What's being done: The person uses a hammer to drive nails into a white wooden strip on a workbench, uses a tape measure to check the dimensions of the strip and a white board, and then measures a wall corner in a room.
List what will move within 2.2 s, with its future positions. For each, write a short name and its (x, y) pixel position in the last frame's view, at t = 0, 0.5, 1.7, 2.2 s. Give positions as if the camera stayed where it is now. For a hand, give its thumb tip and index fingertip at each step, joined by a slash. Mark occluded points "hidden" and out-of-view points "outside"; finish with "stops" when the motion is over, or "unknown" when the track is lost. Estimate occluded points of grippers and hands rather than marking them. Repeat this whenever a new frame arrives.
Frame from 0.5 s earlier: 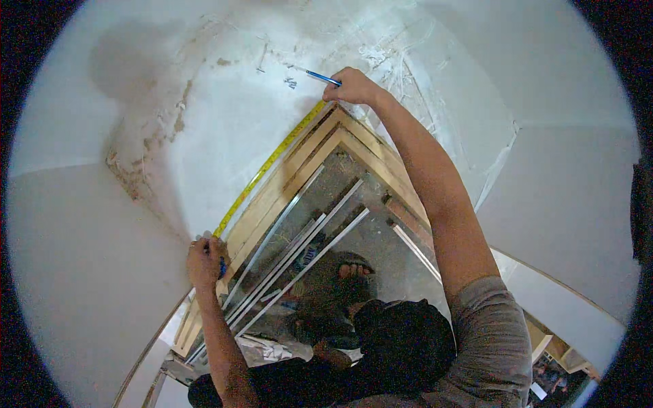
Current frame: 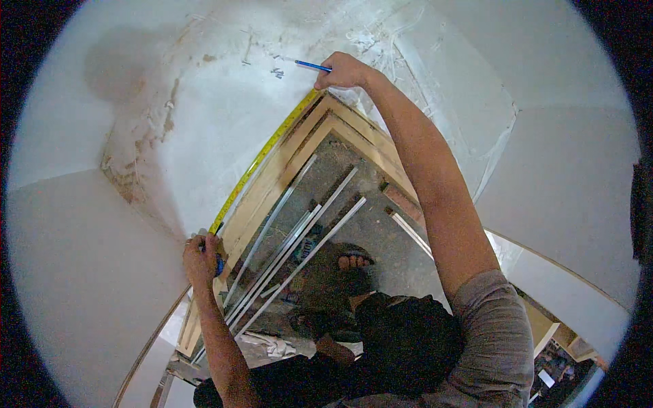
blue tape measure with yellow blade: (249, 173) (226, 170) (239, 171) (260, 178)
blue pen: (311, 66) (323, 67) (325, 64) (330, 60)
left hand: (211, 236)/(205, 240) (207, 236)/(205, 241) (213, 235)/(214, 243) (215, 246)/(218, 254)

